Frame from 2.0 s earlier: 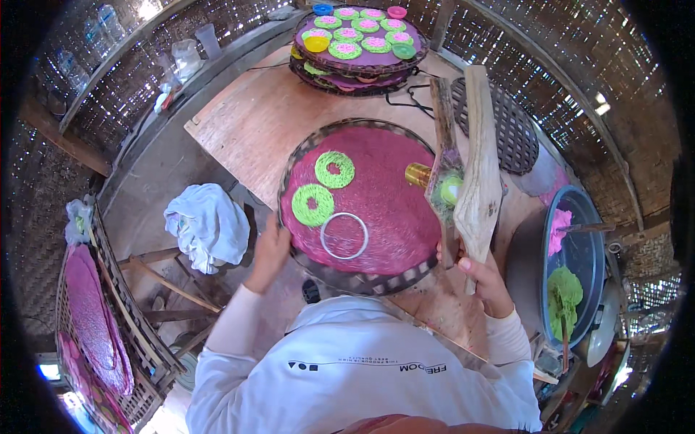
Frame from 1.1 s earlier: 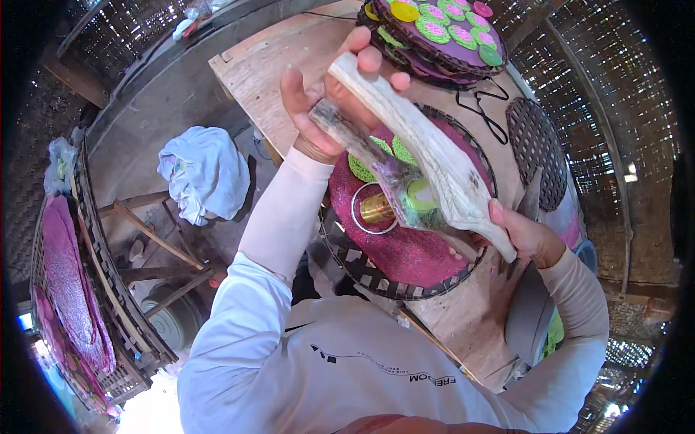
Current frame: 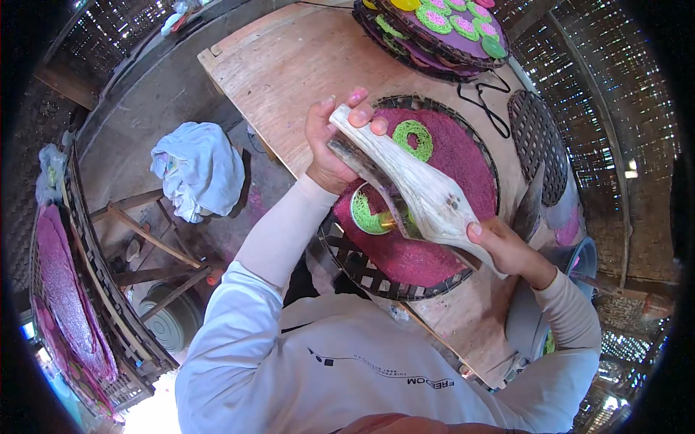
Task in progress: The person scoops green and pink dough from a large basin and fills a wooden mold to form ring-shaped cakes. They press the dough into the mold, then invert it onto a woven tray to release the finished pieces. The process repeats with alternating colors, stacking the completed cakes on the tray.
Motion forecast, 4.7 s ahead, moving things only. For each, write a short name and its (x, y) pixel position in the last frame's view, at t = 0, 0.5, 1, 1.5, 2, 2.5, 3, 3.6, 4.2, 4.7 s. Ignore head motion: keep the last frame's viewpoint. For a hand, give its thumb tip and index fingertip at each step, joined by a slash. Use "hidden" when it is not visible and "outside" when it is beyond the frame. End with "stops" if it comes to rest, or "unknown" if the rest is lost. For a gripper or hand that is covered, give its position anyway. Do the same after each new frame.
pale wooden press handle with white plunger: (432, 201) (404, 182) (445, 190) (344, 116) (304, 119) (531, 164) (465, 174) (462, 182) (445, 163) (482, 172)
wooden press mold with brass barrel: (396, 206) (369, 189) (409, 198) (335, 167) (304, 164) (489, 154) (441, 183) (440, 196) (424, 178) (454, 186)
thin white ring mold: (374, 208) (374, 208) (374, 208) (377, 208) (429, 194) stops
left hand: (321, 97)/(351, 96) (293, 74)/(318, 75) (316, 80)/(391, 71) (373, 164)/(356, 124) (337, 162)/(326, 137) (489, 170)/(509, 111) (396, 51)/(413, 80) (400, 77)/(397, 99) (382, 55)/(373, 82) (432, 97)/(458, 92)
right hand: (466, 226)/(459, 254) (439, 213)/(429, 229) (484, 226)/(468, 247) (387, 235)/(399, 184) (413, 211)/(455, 162) (542, 241)/(501, 217) (481, 202)/(462, 217) (480, 206)/(477, 226) (462, 195)/(467, 209) (503, 208)/(493, 226)

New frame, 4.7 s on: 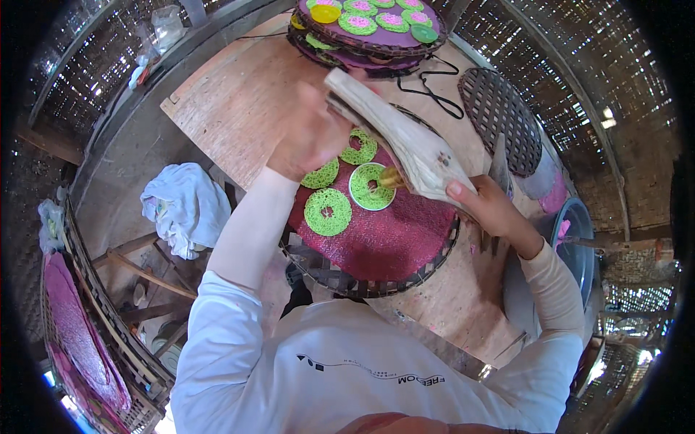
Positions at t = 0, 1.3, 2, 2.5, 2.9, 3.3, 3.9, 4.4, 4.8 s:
pale wooden press handle with white plunger: (420, 155) (263, 181) (454, 292) (571, 302) (507, 227) (509, 174) (456, 149) (476, 165) (520, 159)
wooden press mold with brass barrel: (395, 176) hidden (385, 265) (363, 278) (433, 307) (436, 265) (405, 234) (428, 239) (490, 228)
thin white ring mold: (372, 187) (367, 241) stops
wooden spatula smeared with green dough: (553, 346) (553, 346) (553, 346) (553, 346) (553, 346) (557, 320) (572, 285) (560, 312) (581, 315)
left hand: (336, 98)/(374, 85) (294, 195)/(282, 172) (389, 270)/(411, 250) (374, 301)/(394, 267) (469, 292)/(492, 271) (478, 211)/(489, 202) (432, 162)/(428, 151) (457, 193)/(464, 175) (498, 218)/(509, 198)
right hand: (445, 185)/(450, 207) (378, 250)/(406, 207) (476, 207)/(495, 178) (633, 295)/(638, 294) (539, 224)/(524, 228) (552, 318)/(553, 321) (560, 279)/(559, 281) (542, 310)/(543, 310) (572, 329)/(570, 317)

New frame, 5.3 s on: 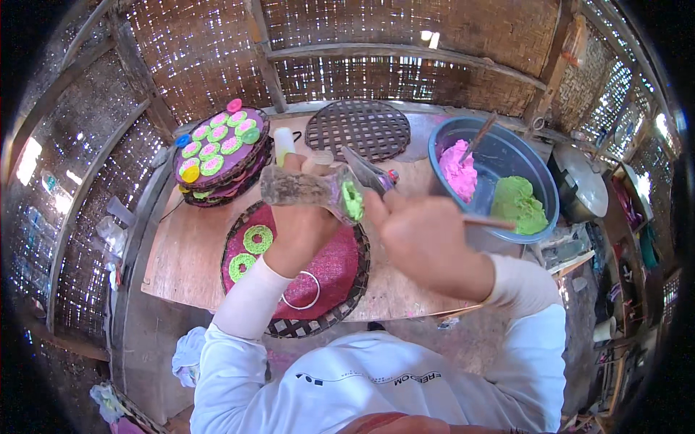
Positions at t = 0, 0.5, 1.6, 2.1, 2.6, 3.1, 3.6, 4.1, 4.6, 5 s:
pale wooden press handle with white plunger: (286, 152) (277, 160) (254, 163) (260, 147) (318, 259) (342, 215) (300, 272) (267, 246) (286, 267) (294, 270)
wooden press mold with brass barrel: (341, 195) (320, 184) (297, 185) (262, 192) (241, 218) (264, 269) (299, 291) (259, 273) (278, 287) (289, 291)
wooden spatula smeared with green dough: (467, 219) (328, 147) (366, 208) (496, 181) (515, 216) stops
left hand: (344, 197)/(336, 172) (327, 173)/(304, 158) (321, 176)/(297, 165) (290, 185)/(270, 161) (242, 235)/(254, 207) (297, 272)/(274, 251) (328, 297)/(307, 269) (165, 249)/(185, 211) (204, 260)/(217, 264) (217, 265)/(227, 270)
right hand: (392, 218)/(381, 201) (376, 214)/(366, 170) (402, 237)/(397, 217) (518, 197)/(522, 199) (345, 238)/(277, 265) (333, 247)/(333, 185) (318, 318)/(296, 242) (316, 248)/(324, 273) (324, 267)/(343, 278) (327, 270)/(355, 277)

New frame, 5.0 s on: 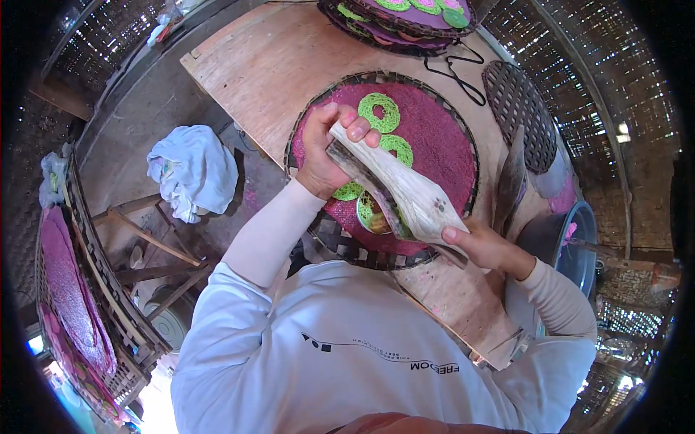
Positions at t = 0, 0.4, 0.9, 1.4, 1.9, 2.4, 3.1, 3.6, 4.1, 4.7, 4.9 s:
pale wooden press handle with white plunger: (416, 199) (424, 189) (404, 196) (444, 172) (326, 117) (313, 129) (515, 180) (486, 184) (422, 174) (382, 171) (382, 176)
wooden press mold with brass barrel: (388, 212) (394, 199) (382, 212) (407, 181) (326, 163) (310, 171) (486, 170) (458, 181) (386, 175) (358, 187) (359, 191)
thin white ring mold: (378, 212) (378, 212) (378, 212) (378, 212) (377, 206) (423, 186) (367, 191) stops
round woven tray with magenta liner: (382, 170) (382, 170) (382, 170) (382, 170) (382, 170) (382, 170) (382, 169) (366, 171) (375, 163) stops
left hand: (327, 104)/(338, 124) (342, 88)/(340, 118) (318, 98)/(323, 127) (442, 207)/(448, 159) (354, 163)/(343, 129) (342, 172)/(331, 136) (325, 239)/(308, 220) (272, 122)/(266, 113) (295, 15)/(365, 4) (278, 82)/(287, 111) (283, 86)/(286, 117)
right hand: (442, 230)/(441, 248) (447, 224)/(455, 235) (432, 227)/(451, 247) (481, 206)/(440, 219) (372, 232)/(394, 180) (423, 205)/(454, 157) (472, 227)/(463, 195) (455, 248)/(453, 229) (440, 235)/(421, 215) (416, 182)/(419, 213) (414, 185)/(421, 219)

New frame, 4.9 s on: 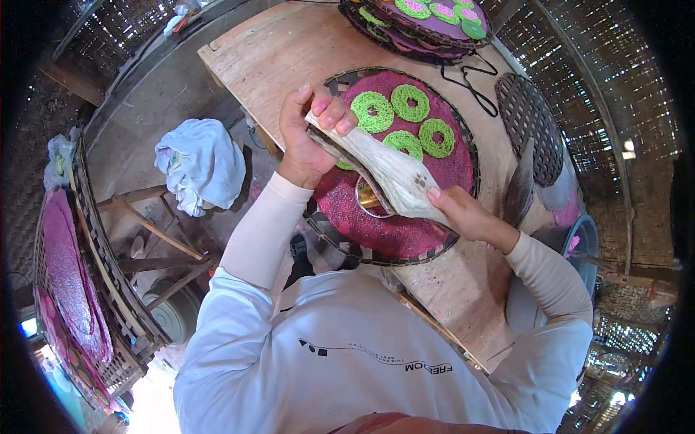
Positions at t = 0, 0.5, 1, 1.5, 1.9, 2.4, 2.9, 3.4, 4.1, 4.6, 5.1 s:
pale wooden press handle with white plunger: (399, 179) (416, 172) (418, 167) (436, 159) (449, 158) (376, 138) (232, 153) (265, 148) (519, 273) (571, 314) (559, 297)
wooden press mold with brass barrel: (376, 193) (395, 190) (390, 173) (409, 157) (422, 152) hidden hidden hidden (429, 247) (379, 225) (381, 217)
left hand: (307, 84)/(308, 115) (325, 88)/(326, 117) (317, 70)/(368, 72) (374, 175)/(380, 167) (375, 173)/(383, 159) (394, 169)/(396, 131) (260, 169)/(251, 149) (292, 163)/(285, 136) (422, 243)/(462, 219) (389, 245)/(409, 213) (405, 221)/(412, 203)
right hand: (428, 190)/(432, 224) (445, 186)/(454, 208) (445, 184)/(445, 198) (457, 186)/(449, 198) (470, 188)/(456, 199) (455, 140)/(420, 161) (396, 173)/(401, 170) (427, 148)/(423, 144) (542, 203)/(567, 167) (627, 301)/(637, 298) (613, 288)/(622, 289)

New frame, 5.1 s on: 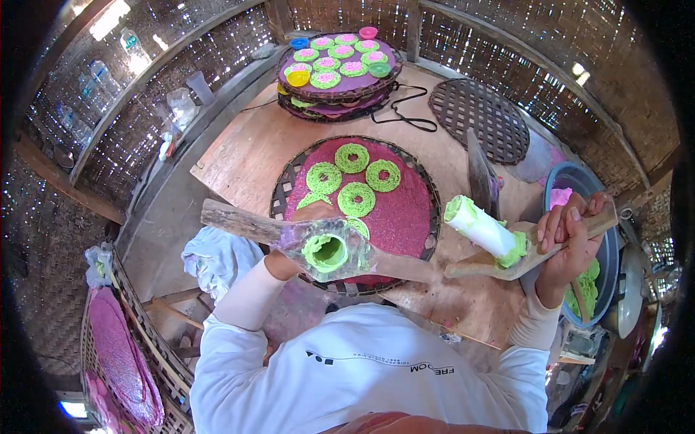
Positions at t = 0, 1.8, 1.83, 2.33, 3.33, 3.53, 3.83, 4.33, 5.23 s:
pale wooden press handle with white plunger: (513, 253) (490, 238) (490, 238) (493, 239) (374, 202) (380, 207) (377, 211) (379, 215) (389, 201)
wooden press mold with brass barrel: (324, 250) (312, 241) (313, 241) (312, 242) (282, 206) (288, 208) (287, 213) (287, 216) (294, 202)
left hand: (344, 247)/(343, 232) (332, 244)/(325, 225) (332, 244)/(325, 225) (332, 250)/(324, 218) (291, 180)/(297, 190) (299, 185)/(305, 189) (294, 188)/(303, 189) (297, 198)/(302, 199) (291, 173)/(314, 158)
right hand: (575, 209)/(590, 202) (543, 191)/(555, 187) (544, 191)/(556, 188) (545, 194)/(558, 191) (463, 219)/(458, 211) (458, 222)/(453, 202) (450, 227)/(442, 204) (455, 231)/(442, 209) (514, 225)/(519, 199)

